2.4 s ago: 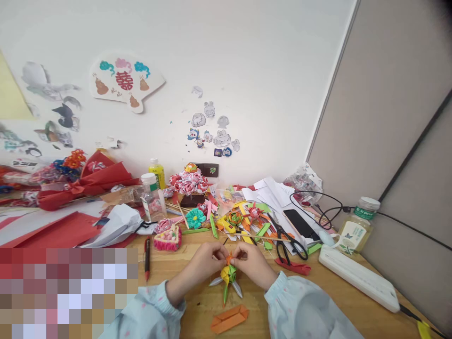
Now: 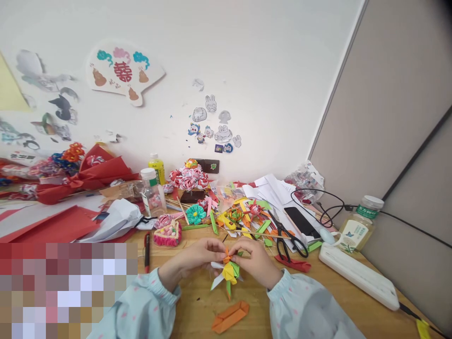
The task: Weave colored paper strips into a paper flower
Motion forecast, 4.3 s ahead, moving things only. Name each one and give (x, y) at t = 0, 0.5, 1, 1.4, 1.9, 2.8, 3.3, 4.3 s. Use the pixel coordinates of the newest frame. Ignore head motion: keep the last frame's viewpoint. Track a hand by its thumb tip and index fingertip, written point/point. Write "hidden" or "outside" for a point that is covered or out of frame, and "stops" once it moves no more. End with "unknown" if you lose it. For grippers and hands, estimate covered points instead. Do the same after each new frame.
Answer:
multicolored folded paper flower: (230, 270) (229, 269) (228, 267) (227, 266) (227, 265) (223, 229) (232, 241) (232, 260)
left hand: (229, 258)/(229, 257) (233, 253)/(227, 255) (230, 259)/(226, 254) (230, 256)/(223, 253) (228, 255)/(223, 251) (218, 228)/(214, 229) (225, 245)/(228, 250) (233, 248)/(232, 248)
right hand: (230, 256)/(228, 258) (229, 255)/(228, 258) (228, 255)/(223, 256) (230, 256)/(224, 257) (239, 253)/(223, 258) (233, 245)/(231, 246) (245, 231)/(240, 235) (235, 247)/(235, 242)

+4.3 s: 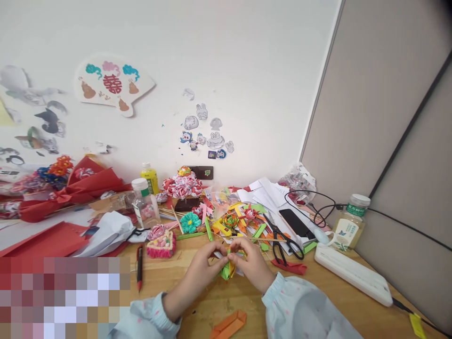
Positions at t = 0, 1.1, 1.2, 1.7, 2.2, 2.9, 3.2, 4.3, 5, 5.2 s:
multicolored folded paper flower: (227, 268) (225, 271) (224, 271) (225, 273) (226, 273) (228, 277) (228, 277) (229, 276) (229, 280) (229, 281)
left hand: (229, 256)/(227, 256) (225, 258)/(223, 257) (225, 259)/(223, 257) (223, 263)/(223, 260) (226, 261)/(223, 261) (225, 266)/(224, 268) (225, 265)/(226, 265) (224, 267)/(224, 263) (225, 272)/(225, 268) (224, 273)/(225, 270)
right hand: (230, 255)/(230, 250) (230, 262)/(229, 254) (230, 262)/(228, 255) (226, 263)/(230, 257) (228, 263)/(229, 257) (232, 265)/(229, 260) (228, 265)/(230, 259) (231, 266)/(228, 260) (231, 269)/(228, 265) (231, 270)/(230, 269)

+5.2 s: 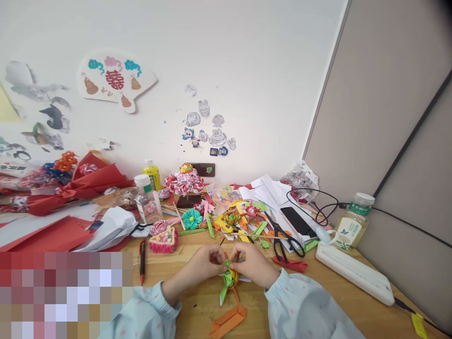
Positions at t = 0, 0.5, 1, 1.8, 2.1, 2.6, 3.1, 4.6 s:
multicolored folded paper flower: (230, 277) (230, 278) (227, 276) (224, 270) (225, 269) (224, 269) (223, 263) (222, 248)
left hand: (225, 269)/(226, 266) (225, 270)/(224, 270) (228, 257)/(224, 258) (225, 250)/(219, 255) (225, 249)/(218, 254) (224, 247)/(218, 253) (223, 242)/(218, 250) (214, 234)/(220, 229)
right hand: (232, 266)/(231, 265) (231, 266)/(228, 266) (229, 263)/(224, 261) (226, 256)/(223, 266) (226, 257)/(223, 266) (226, 257)/(221, 267) (228, 251)/(219, 257) (227, 251)/(225, 260)

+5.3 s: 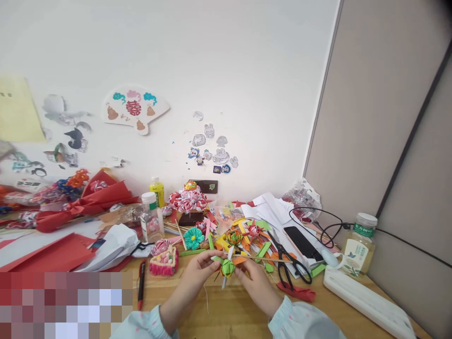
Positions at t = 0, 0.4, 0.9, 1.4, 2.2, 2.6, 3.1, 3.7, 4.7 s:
multicolored folded paper flower: (227, 266) (232, 278) (230, 285) (230, 287) (231, 294) stops
left hand: (223, 260)/(224, 255) (231, 273)/(231, 267) (232, 274)/(230, 271) (232, 274)/(230, 273) (232, 275)/(227, 279) (232, 281)/(230, 285) (226, 283)/(229, 287) (231, 285)/(229, 287) (232, 277)/(224, 279)
right hand: (234, 267)/(230, 265) (237, 266)/(236, 266) (234, 273)/(234, 272) (234, 275)/(233, 272) (233, 279)/(235, 276) (233, 286)/(236, 281) (235, 284)/(237, 287) (234, 284)/(235, 285) (232, 284)/(229, 287)

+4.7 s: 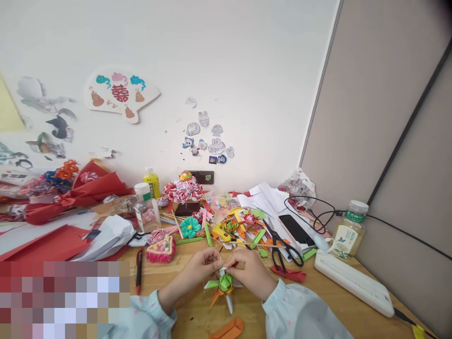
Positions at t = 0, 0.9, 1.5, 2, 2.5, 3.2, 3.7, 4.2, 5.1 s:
multicolored folded paper flower: (226, 282) (225, 277) (223, 279) (223, 280) (223, 286) (229, 306) (232, 265) (223, 268) (224, 274)
left hand: (227, 263)/(220, 265) (225, 256)/(218, 261) (225, 255)/(217, 262) (226, 256)/(216, 261) (227, 259)/(222, 267) (221, 251)/(219, 261) (225, 255)/(223, 259) (223, 257)/(222, 255) (228, 263)/(223, 259)
right hand: (227, 269)/(224, 272) (237, 270)/(222, 275) (235, 274)/(217, 274) (236, 274)/(218, 274) (226, 271)/(217, 265) (228, 285)/(223, 284) (239, 245)/(238, 246) (234, 257)/(227, 256) (228, 262)/(230, 262)

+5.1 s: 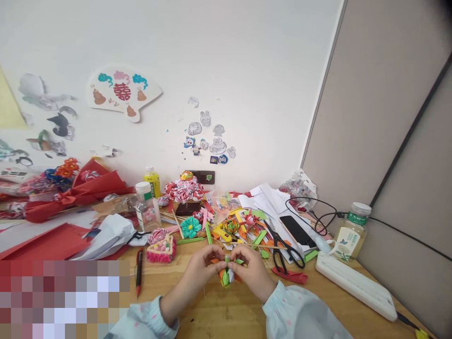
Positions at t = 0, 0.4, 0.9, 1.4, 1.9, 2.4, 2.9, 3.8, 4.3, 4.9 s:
multicolored folded paper flower: (226, 275) (226, 276) (226, 279) (225, 280) (225, 279) (225, 281) (225, 284) (223, 286) (224, 283) (225, 282)
left hand: (230, 264)/(225, 260) (230, 265)/(222, 263) (229, 266)/(223, 264) (227, 267)/(221, 266) (225, 265)/(219, 266) (223, 271)/(222, 269) (220, 272)/(221, 274) (228, 265)/(221, 268) (226, 261)/(220, 265) (226, 259)/(219, 263)
right hand: (229, 263)/(232, 263) (228, 265)/(231, 263) (229, 267)/(230, 263) (228, 268)/(230, 263) (228, 267)/(229, 264) (227, 270)/(226, 267) (227, 273)/(225, 272) (227, 273)/(223, 273) (230, 268)/(223, 274) (237, 270)/(222, 275)

